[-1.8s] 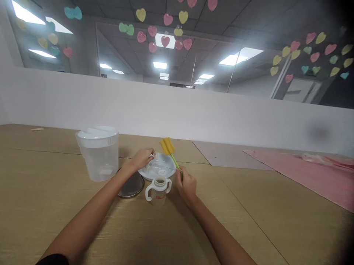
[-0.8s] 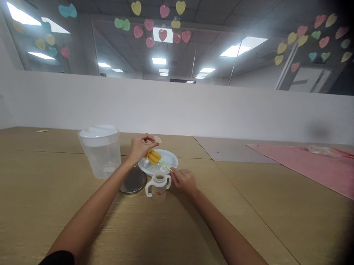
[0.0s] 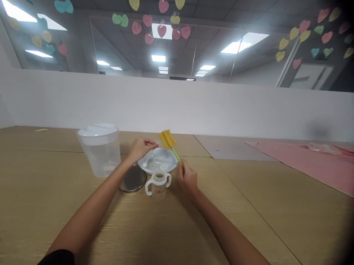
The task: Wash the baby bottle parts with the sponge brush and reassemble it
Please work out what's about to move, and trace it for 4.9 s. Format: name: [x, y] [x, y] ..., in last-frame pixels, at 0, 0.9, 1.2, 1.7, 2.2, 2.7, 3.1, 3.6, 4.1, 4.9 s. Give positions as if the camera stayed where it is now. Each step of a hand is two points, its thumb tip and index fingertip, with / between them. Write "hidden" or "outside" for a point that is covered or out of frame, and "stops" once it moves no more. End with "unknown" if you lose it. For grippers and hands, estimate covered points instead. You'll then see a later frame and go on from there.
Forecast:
yellow sponge brush with green handle: [173, 149] [172, 152] [171, 153] [170, 153] [171, 154] [170, 153] [169, 155] [168, 158] [168, 159] [164, 160]
straw with white weight and disc: [149, 152] [130, 168] [126, 173] [128, 174] [130, 174] stops
clear bottle cap: [157, 159] [157, 159] [157, 159] [157, 158] [157, 157] [149, 138] [156, 139] [161, 146] [158, 147] [130, 166]
left hand: [158, 144]/[156, 145] [133, 161]/[133, 158] [133, 164]/[132, 161] [160, 163]/[160, 155] [161, 163]/[158, 156] [152, 138]/[149, 131] [153, 137]/[153, 133] [159, 148]/[163, 139] [159, 140]/[159, 138] [129, 168]/[137, 159]
right hand: [180, 163]/[177, 160] [180, 164]/[178, 162] [179, 164]/[178, 162] [178, 165]/[177, 163] [178, 164]/[177, 163] [178, 165]/[176, 163] [178, 167]/[176, 164] [177, 169]/[175, 166] [178, 170]/[175, 165] [175, 171]/[173, 168]

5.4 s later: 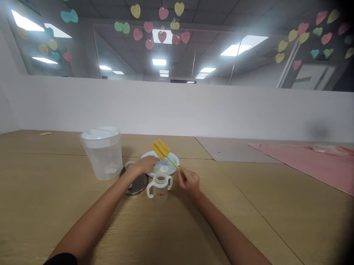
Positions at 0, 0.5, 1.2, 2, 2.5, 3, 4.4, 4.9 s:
yellow sponge brush with green handle: [169, 158] [170, 157] [170, 157] [174, 155] [176, 154] [176, 153] [173, 155] [169, 158]
clear silicone nipple: hidden [154, 164] [154, 146] [138, 181] [138, 182] [138, 182] [138, 182] hidden
white screw collar ring: [164, 169] [164, 169] [164, 169] [164, 169] [164, 168] [160, 167] [137, 174] hidden
left hand: [151, 165]/[159, 162] [153, 168]/[155, 166] [156, 151]/[152, 147] [138, 181]/[139, 178] [163, 168]/[166, 169] [164, 165]/[160, 166] [141, 174]/[142, 162] unknown

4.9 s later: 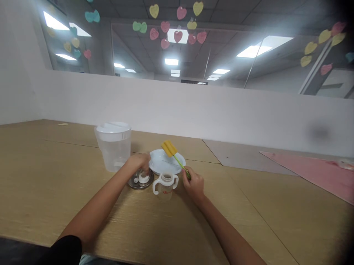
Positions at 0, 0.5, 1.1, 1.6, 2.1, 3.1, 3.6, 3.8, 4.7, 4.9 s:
yellow sponge brush with green handle: [176, 158] [180, 156] [206, 150] [180, 156] [181, 161] [187, 167] [187, 165] stops
baby bottle with white handles: [165, 185] [166, 186] [165, 156] [149, 146] [164, 156] [168, 159] [171, 183] stops
right hand: [184, 170]/[183, 168] [186, 169]/[184, 167] [193, 167]/[193, 164] [182, 172]/[180, 170] [183, 173]/[180, 170] [191, 174]/[190, 174] [190, 171]/[191, 165] [187, 171]/[184, 163] [185, 170]/[182, 169] [185, 170]/[182, 169]

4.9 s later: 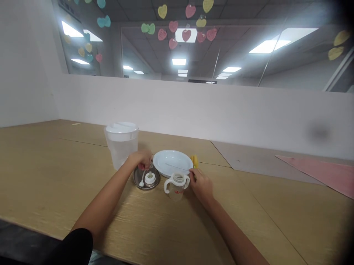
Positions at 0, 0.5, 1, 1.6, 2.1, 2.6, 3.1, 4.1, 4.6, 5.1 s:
straw with white weight and disc: [144, 173] [158, 149] [167, 159] [168, 158] [169, 159] [177, 163] [179, 159] [179, 161] [169, 158] [173, 162]
thin wire straw brush: [178, 166] [181, 168] [173, 173] [173, 170] [174, 171] [183, 172] [183, 171] [185, 170] [189, 180] [186, 166]
left hand: [147, 170]/[148, 168] [159, 152]/[157, 154] [168, 155]/[170, 158] [170, 157]/[171, 159] [170, 157]/[173, 160] [178, 163]/[178, 167] [181, 162]/[184, 166] [180, 162]/[181, 163] [172, 157]/[172, 157] [177, 162]/[176, 164]
right hand: [192, 173]/[189, 171] [193, 168]/[191, 169] [176, 198]/[172, 200] [174, 198]/[168, 196] [179, 197]/[170, 192] [190, 191]/[182, 186] [185, 191]/[178, 187] [191, 180]/[186, 175] [195, 185]/[189, 182] [194, 170]/[191, 169]

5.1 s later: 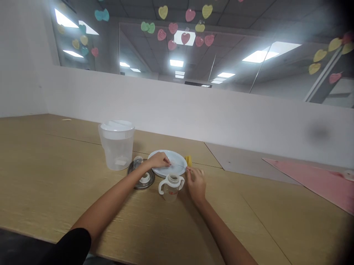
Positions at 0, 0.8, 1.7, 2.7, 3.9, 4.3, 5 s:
straw with white weight and disc: [168, 162] [179, 156] [176, 175] [172, 176] hidden hidden hidden
white screw collar ring: [145, 178] [145, 178] [145, 178] [152, 161] [195, 175] [195, 178] [178, 182]
thin wire straw brush: [180, 166] hidden hidden [170, 164] hidden hidden hidden
left hand: [172, 162]/[170, 164] [183, 160]/[184, 160] [174, 177]/[179, 172] [149, 156]/[148, 156] [189, 171]/[187, 171] [187, 174]/[186, 173] [164, 188]/[181, 172]
right hand: [188, 170]/[185, 169] [186, 170]/[184, 169] [185, 171]/[182, 170] [175, 181]/[176, 169] [188, 173]/[192, 164] [188, 175]/[193, 167] [172, 186]/[178, 179]

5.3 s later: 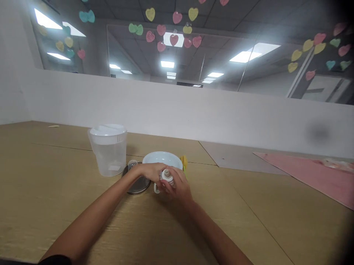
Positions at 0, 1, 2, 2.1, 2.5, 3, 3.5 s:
left hand: [164, 187]/[173, 180] [163, 190]/[171, 173] [163, 188]/[173, 172] [162, 186]/[170, 171] [163, 188]/[176, 174] [163, 187]/[171, 173] [164, 189]/[178, 174]
right hand: [165, 180]/[165, 168] [176, 180]/[175, 177] [173, 186]/[168, 185] [170, 190]/[164, 188] [170, 191]/[163, 187] [170, 188]/[165, 185] [172, 188]/[167, 184]

